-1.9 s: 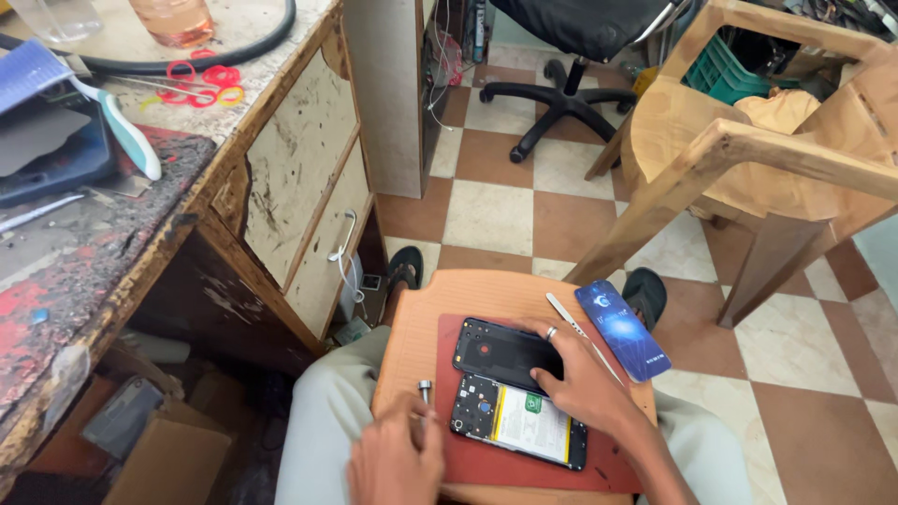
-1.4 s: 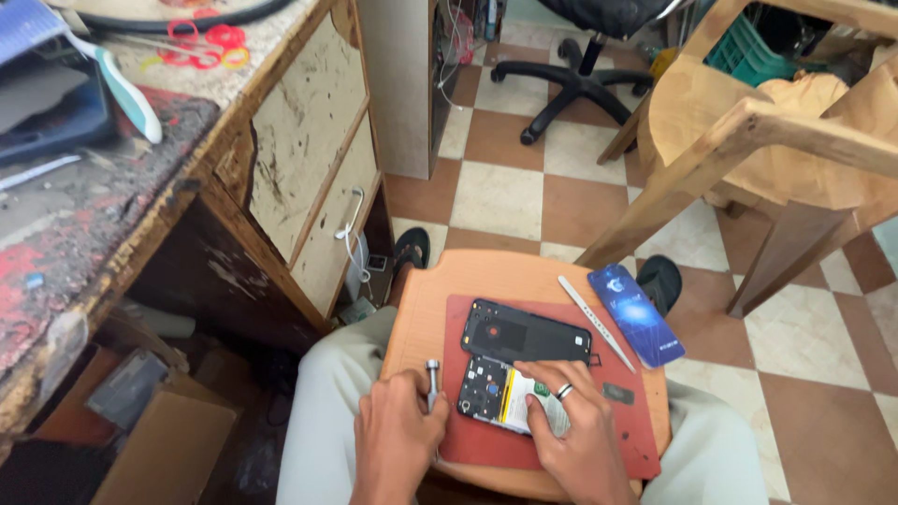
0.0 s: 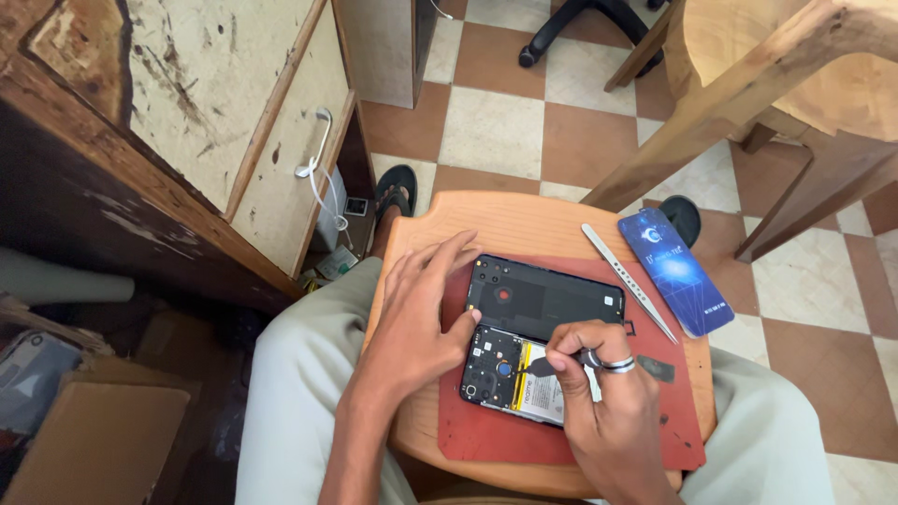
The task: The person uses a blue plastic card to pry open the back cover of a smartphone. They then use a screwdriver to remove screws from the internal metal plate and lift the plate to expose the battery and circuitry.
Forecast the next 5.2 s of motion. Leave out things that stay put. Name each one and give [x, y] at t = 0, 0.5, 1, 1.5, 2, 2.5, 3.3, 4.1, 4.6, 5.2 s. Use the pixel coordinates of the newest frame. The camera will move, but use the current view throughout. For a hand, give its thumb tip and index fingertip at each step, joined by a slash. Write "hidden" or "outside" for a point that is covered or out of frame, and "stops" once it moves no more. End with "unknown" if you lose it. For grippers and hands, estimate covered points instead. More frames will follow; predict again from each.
small grey precision screwdriver: [564, 363] [542, 366] [532, 360] [544, 353] [606, 310] [585, 361] [531, 407] [522, 403] [627, 329] [567, 382]
left hand: [471, 318]/[468, 232] [479, 322]/[469, 235] [477, 318]/[489, 267] [484, 367]/[508, 343] [525, 318]/[533, 305] [463, 312]/[490, 265] [468, 354]/[488, 269] [461, 346]/[485, 265] [530, 342]/[540, 317] [486, 315]/[505, 295]
right hand: [555, 349]/[567, 347] [523, 379]/[536, 359] [525, 385]/[525, 343] [527, 366]/[546, 342] [598, 310]/[633, 305] [558, 362]/[601, 349] [502, 407]/[531, 392] [512, 434]/[521, 394] [601, 327]/[645, 319] [546, 385]/[575, 368]

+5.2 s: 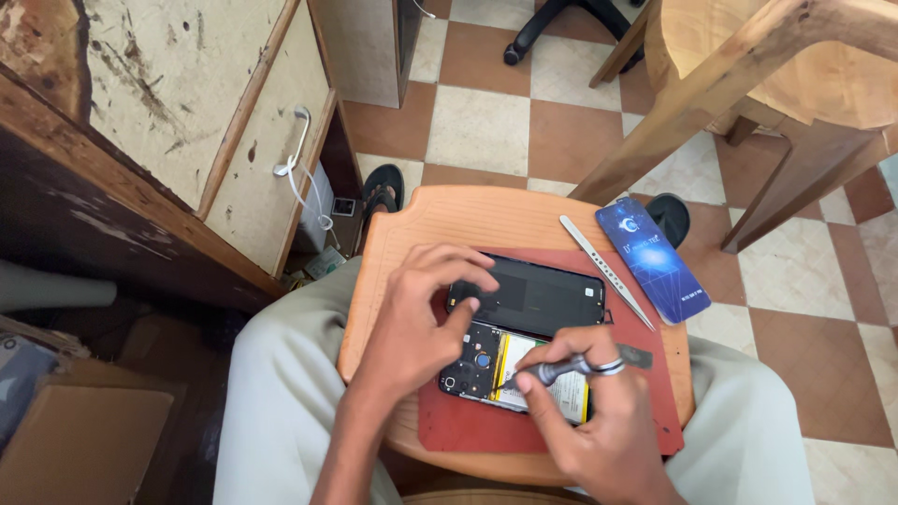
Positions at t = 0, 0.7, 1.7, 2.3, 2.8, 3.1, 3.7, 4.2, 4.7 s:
small grey precision screwdriver: [549, 372] [509, 400] [558, 350] [576, 314] [587, 314] [566, 316] [519, 312] [492, 299] [503, 294]
left hand: [467, 309]/[486, 288] [453, 305]/[477, 275] [470, 345]/[503, 322] [516, 313]/[519, 303] [516, 318]/[520, 305] [462, 304]/[498, 279] [467, 293]/[473, 248] [455, 300]/[465, 252] [468, 307]/[469, 260]
right hand: [528, 376]/[555, 358] [514, 420]/[505, 388] [545, 364]/[576, 346] [567, 322]/[600, 316] [574, 322]/[609, 312] [548, 320]/[579, 304] [503, 318]/[530, 303] [472, 314]/[487, 288] [477, 307]/[497, 291]

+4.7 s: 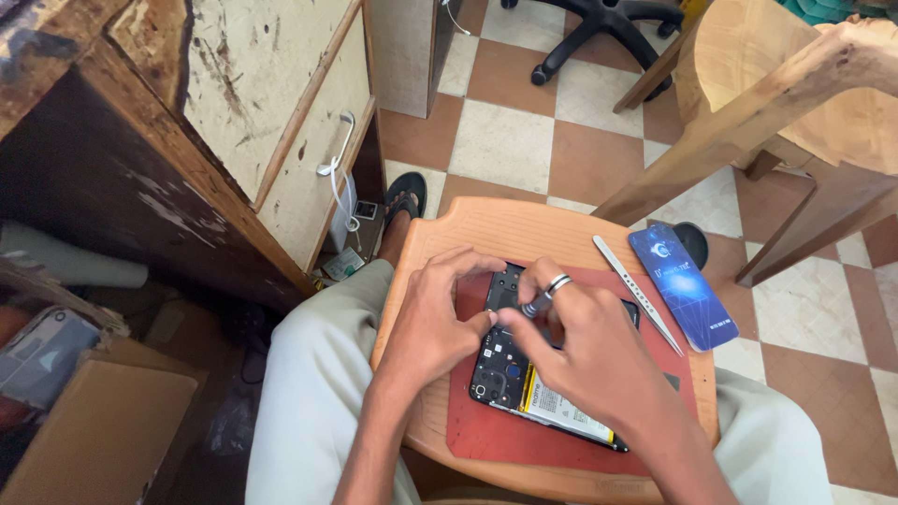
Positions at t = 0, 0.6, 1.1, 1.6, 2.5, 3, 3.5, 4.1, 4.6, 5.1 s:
small grey precision screwdriver: [532, 307] [520, 311] [570, 296] [610, 298] [535, 329] [512, 336] [577, 308] [581, 320] [540, 324] [538, 320]
left hand: [493, 318]/[498, 271] [482, 292]/[492, 266] [513, 327]/[520, 315] [521, 314]/[538, 308] [477, 344]/[504, 281] [473, 346]/[504, 282] [521, 335]/[522, 324] [465, 316]/[513, 275] [475, 344]/[508, 286] [476, 345]/[503, 286]
right hand: [505, 318]/[526, 305] [515, 335]/[521, 294] [548, 307]/[579, 291] [581, 298]/[616, 290] [513, 334]/[536, 323] [503, 352]/[506, 322] [558, 310]/[593, 301] [552, 316]/[584, 313] [520, 323]/[547, 320] [517, 323]/[544, 319]

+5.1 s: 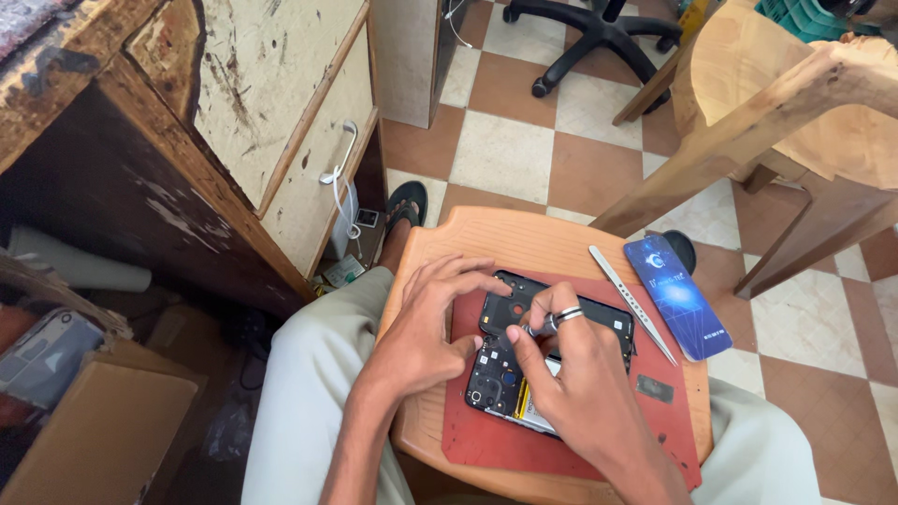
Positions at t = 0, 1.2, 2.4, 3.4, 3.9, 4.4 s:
small grey precision screwdriver: [535, 328] [511, 334] [574, 351] [515, 369] [608, 335] [615, 337]
left hand: [474, 353]/[501, 294] [469, 351]/[495, 293] [522, 336]/[530, 325] [494, 343]/[498, 294] [531, 355]/[538, 324] [544, 346]/[544, 332]
right hand: [514, 330]/[541, 328] [497, 350]/[506, 315] [556, 349]/[586, 342] [519, 391]/[522, 354] [583, 330]/[624, 329] [595, 333]/[638, 335]

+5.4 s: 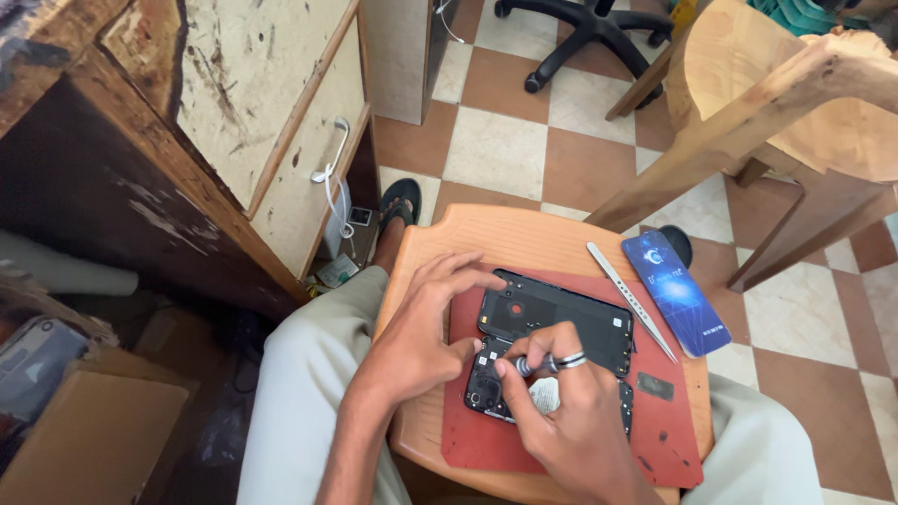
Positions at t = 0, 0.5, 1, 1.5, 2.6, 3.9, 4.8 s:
small grey precision screwdriver: [530, 365] [488, 365] [523, 352] [602, 343] [531, 393] [499, 403] [598, 358]
left hand: [472, 355]/[498, 288] [479, 354]/[493, 288] [470, 338]/[507, 303] [541, 355]/[545, 335] [485, 321]/[496, 278] [488, 331]/[499, 286] [535, 352]/[540, 335]
right hand: [504, 365]/[537, 365] [477, 381]/[490, 364] [504, 366]/[529, 348] [583, 342]/[624, 344] [511, 403]/[541, 390] [511, 440]/[500, 388] [578, 362]/[623, 364]

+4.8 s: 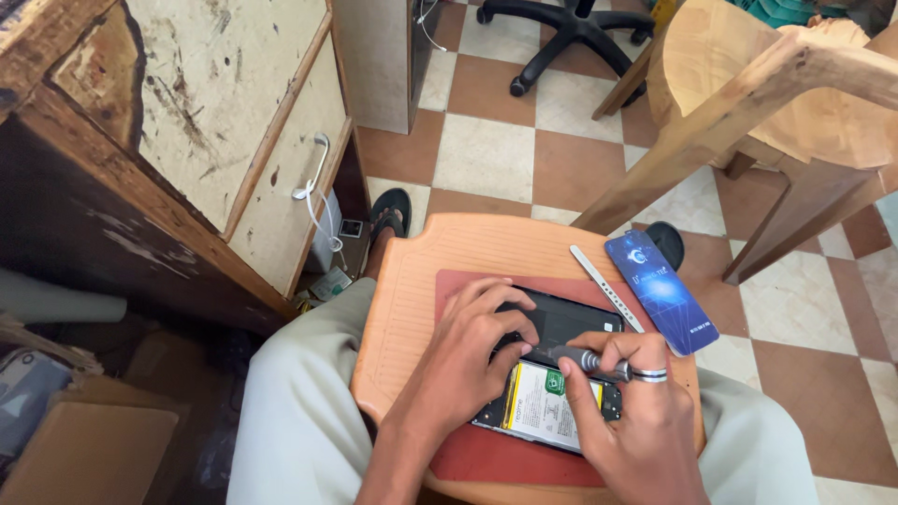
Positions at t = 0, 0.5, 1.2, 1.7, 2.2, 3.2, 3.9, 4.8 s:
small grey precision screwdriver: [586, 361] [535, 410] [479, 404] [494, 411] [561, 382] [573, 392] [564, 412] [556, 407]
left hand: [525, 357]/[529, 340] [487, 354]/[509, 308] [483, 385]/[506, 314] [482, 385]/[505, 315] [495, 366]/[518, 351] [480, 443]/[503, 352] [481, 451]/[513, 363] [466, 441]/[486, 344]
right hand: [567, 366]/[612, 366] [513, 418]/[549, 413] [484, 433]/[487, 401] [493, 436]/[500, 404] [548, 394]/[580, 378] [567, 401]/[596, 398] [561, 426]/[585, 433] [553, 424]/[544, 396]

